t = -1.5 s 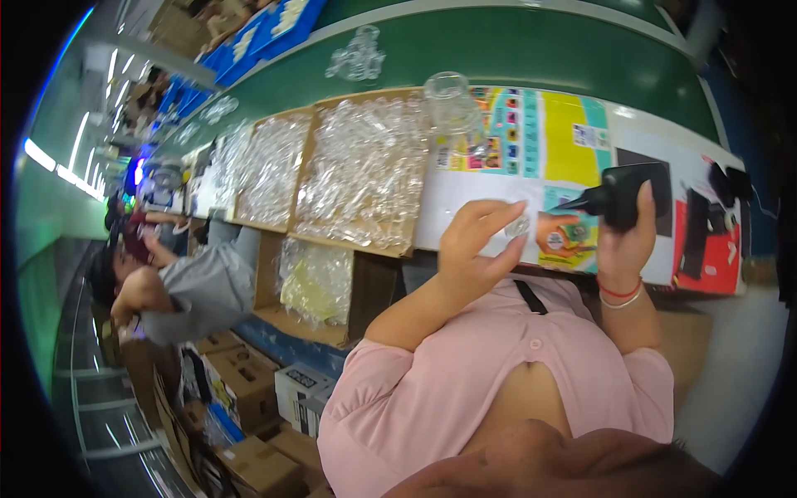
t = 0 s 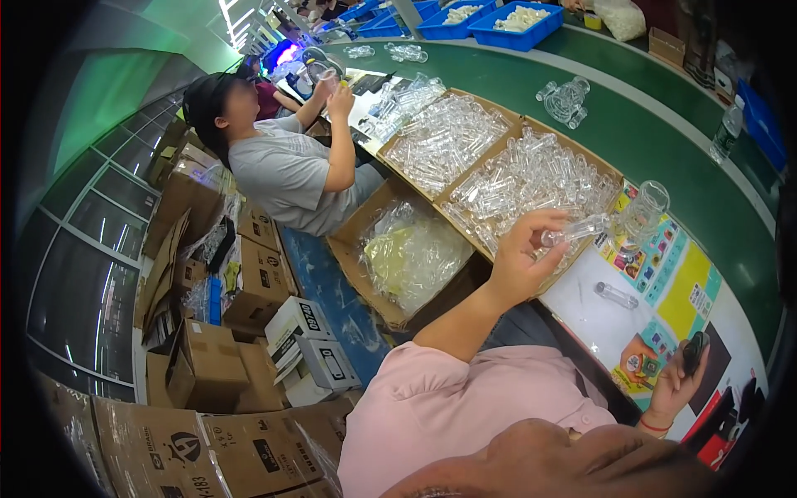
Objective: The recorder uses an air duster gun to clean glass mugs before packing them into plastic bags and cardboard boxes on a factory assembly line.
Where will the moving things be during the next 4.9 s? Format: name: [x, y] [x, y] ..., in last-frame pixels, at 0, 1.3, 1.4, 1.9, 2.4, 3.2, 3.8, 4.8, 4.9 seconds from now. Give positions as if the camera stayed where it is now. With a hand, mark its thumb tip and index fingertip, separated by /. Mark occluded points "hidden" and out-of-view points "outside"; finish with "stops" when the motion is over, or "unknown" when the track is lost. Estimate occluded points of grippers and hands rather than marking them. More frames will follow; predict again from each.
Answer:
black glue bottle: [692, 354] [701, 377] [701, 378] [693, 382] [691, 385] [667, 411] [624, 419] [718, 354] [723, 350]
clear plastic arm piece: [575, 232] [656, 329] [656, 330] [655, 331] [645, 325] [628, 363] [638, 324] [614, 321] [611, 319]
left hand: [562, 247]/[557, 226] [624, 349]/[632, 324] [623, 350]/[631, 325] [622, 350]/[635, 328] [619, 341]/[638, 329] [618, 354]/[630, 322] [617, 338]/[628, 319] [608, 307]/[615, 281] [606, 303]/[613, 277]
right hand: [704, 353]/[698, 335] [713, 386]/[706, 352] [710, 389]/[708, 355] [699, 397]/[702, 361] [685, 397]/[706, 368] [642, 440]/[685, 406] [624, 419]/[641, 420] [724, 368]/[723, 364] [724, 364]/[724, 357]

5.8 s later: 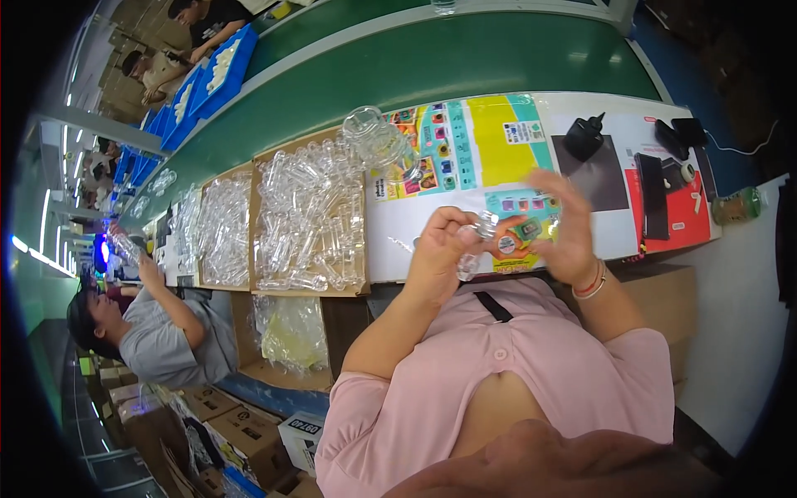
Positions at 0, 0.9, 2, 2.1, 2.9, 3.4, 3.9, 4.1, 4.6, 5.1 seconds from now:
clear plastic arm piece: [442, 234] [442, 234] [442, 234] [442, 234] [442, 234] [446, 239] [500, 263] [501, 267] hidden hidden
clear plastic arm piece: [476, 244] [528, 230] hidden hidden hidden hidden hidden hidden hidden hidden
clear plastic figure body: [379, 141] [466, 178] [524, 366] [529, 374] [416, 276] [388, 268] [433, 262] [439, 265] [468, 312] [505, 342]
left hand: [468, 228]/[466, 216] [466, 237]/[437, 189] [492, 345]/[505, 302] [503, 343]/[520, 312] [399, 298]/[375, 243] [398, 293]/[367, 248] [455, 305]/[406, 240] [462, 306]/[414, 239] [477, 326]/[467, 265] [500, 337]/[498, 304]
right hand: [546, 238]/[563, 185] [547, 212]/[528, 184] [564, 338]/[497, 318] [555, 341]/[497, 333] [473, 327]/[436, 269] [469, 248]/[458, 224] [507, 269]/[484, 236] [508, 274]/[487, 237] [548, 277]/[499, 225] [546, 289]/[499, 277]

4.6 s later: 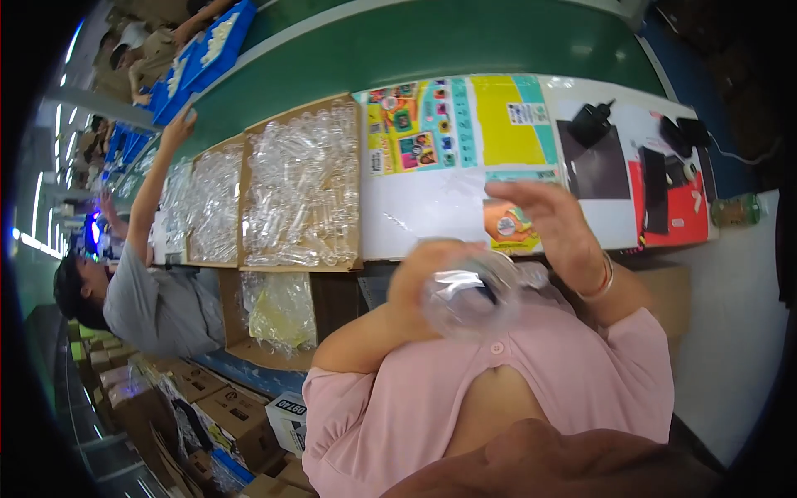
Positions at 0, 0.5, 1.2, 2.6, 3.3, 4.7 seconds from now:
clear plastic figure body: [471, 294] [511, 327] [513, 190] [438, 37] stops
cardboard box with flaps: [666, 299] [666, 299] [666, 299] [628, 350] [639, 364] [596, 315]
left hand: [476, 310]/[469, 245] [499, 322]/[500, 288] [484, 208]/[505, 192] [560, 296]/[581, 297] [592, 275]/[609, 266] [598, 352]/[651, 334]
right hand: [557, 262]/[507, 204] [553, 274]/[503, 259] [556, 188]/[555, 175] [625, 350]/[624, 345] [635, 361]/[623, 358] [600, 275]/[590, 272]

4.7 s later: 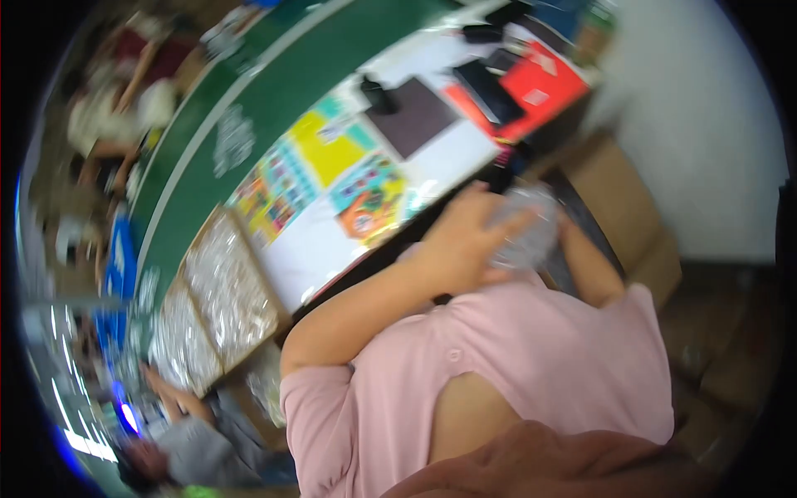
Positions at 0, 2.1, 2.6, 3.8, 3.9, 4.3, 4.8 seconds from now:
clear plastic figure body: hidden hidden [265, 133] [323, 147] [317, 151] [342, 174] [326, 150]
clear plastic figure body: [523, 230] [75, 225] [139, 214] [169, 190] [178, 190] [161, 199] [127, 239]
clear plastic figure body: hidden [234, 221] [268, 227] stops
clear plastic bag: hidden hidden [235, 125] [304, 136] [299, 139] [324, 171] [312, 155]
clear plastic bag: [523, 230] [83, 196] [139, 195] [161, 174] [172, 173] [162, 176] [136, 205]
left hand: [503, 267]/[529, 210] [206, 206]/[138, 207] [161, 198]/[104, 189] [226, 198]/[149, 203] [219, 210]/[160, 189] [202, 241]/[163, 178] [190, 232]/[112, 206]

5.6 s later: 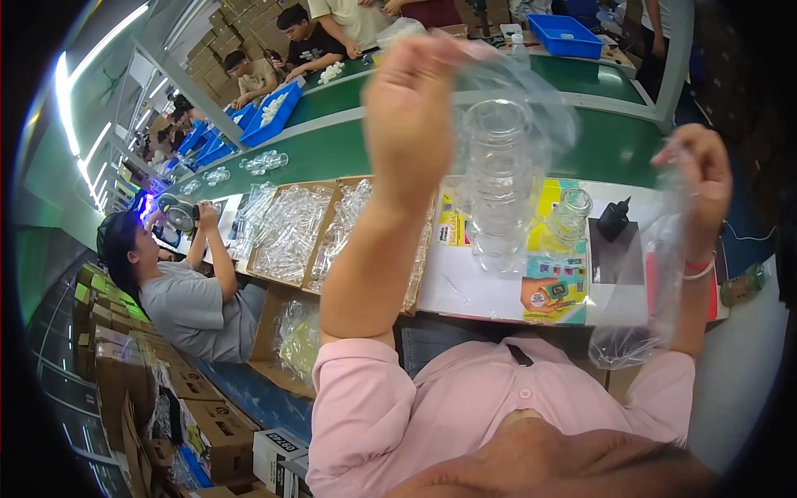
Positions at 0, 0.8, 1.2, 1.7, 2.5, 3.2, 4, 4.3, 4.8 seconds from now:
clear plastic figure body: [496, 149] [538, 66] [594, 149] [590, 184] stops
clear plastic figure body: hidden [514, 194] [514, 194] [514, 194] [507, 106] [523, 182] stops
clear plastic bag: [650, 274] [606, 155] [624, 217] [628, 232] [630, 163] [540, 174] hidden hidden hidden
clear plastic bag: [517, 100] [404, 271] [468, 274] [401, 179] [458, 285] [398, 236] [317, 343] [320, 330] hidden
left hand: [454, 40]/[469, 48] [456, 209]/[453, 143] [507, 197]/[498, 163] [337, 77]/[339, 104] [500, 225]/[493, 202] [327, 153]/[326, 98] [346, 375]/[343, 360] [354, 354]/[353, 342] [419, 273]/[397, 237]
right hand: [701, 155]/[701, 151] outside [579, 121]/[590, 92] [572, 153]/[584, 125] [514, 36]/outside [464, 106]/[478, 76] [669, 251]/[664, 243] [647, 255]/[646, 245] [637, 242]/[649, 226]

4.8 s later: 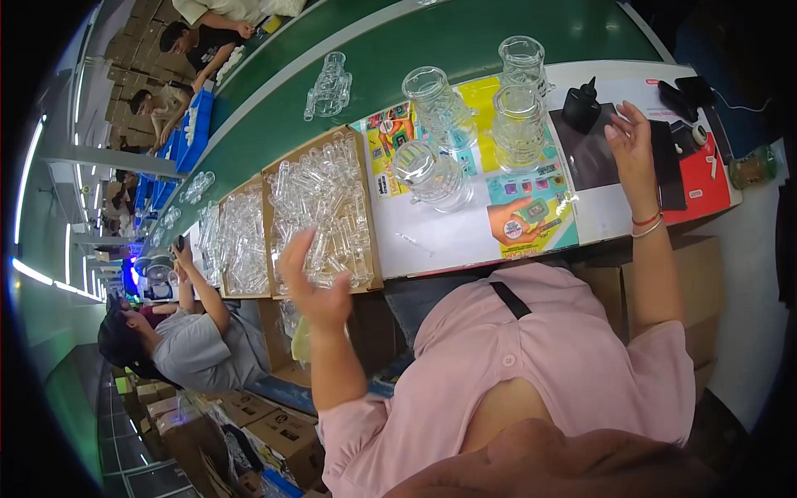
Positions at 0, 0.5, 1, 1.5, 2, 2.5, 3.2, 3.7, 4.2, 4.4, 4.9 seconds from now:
black glue bottle: [582, 107] [582, 107] [580, 105] [582, 110] [579, 111] [580, 111] [582, 113] [582, 109] [591, 111] [593, 110] [602, 114]
clear plastic figure body: [519, 127] [519, 127] [519, 127] [519, 127] [516, 137] [502, 142] [500, 149] stops
clear plastic figure body: [431, 174] [435, 168] [395, 177] stops
left hand: [350, 262]/[309, 235] [438, 188]/[414, 136] [392, 192]/[375, 143] [428, 169]/[418, 105] [511, 147]/[502, 95] [498, 159]/[496, 103] [439, 149]/[426, 143] [379, 272]/[371, 254] [375, 280]/[363, 274] [378, 279]/[361, 276] [385, 284]/[364, 275]
right hand: [612, 128]/[622, 104] [594, 128]/[607, 100] [581, 125]/[596, 91] [572, 128]/[588, 100] [571, 129]/[585, 101] [573, 128]/[586, 103] [575, 131]/[588, 103] [577, 122]/[589, 102] [590, 122]/[591, 106] [590, 122]/[595, 106] [597, 125]/[600, 116]

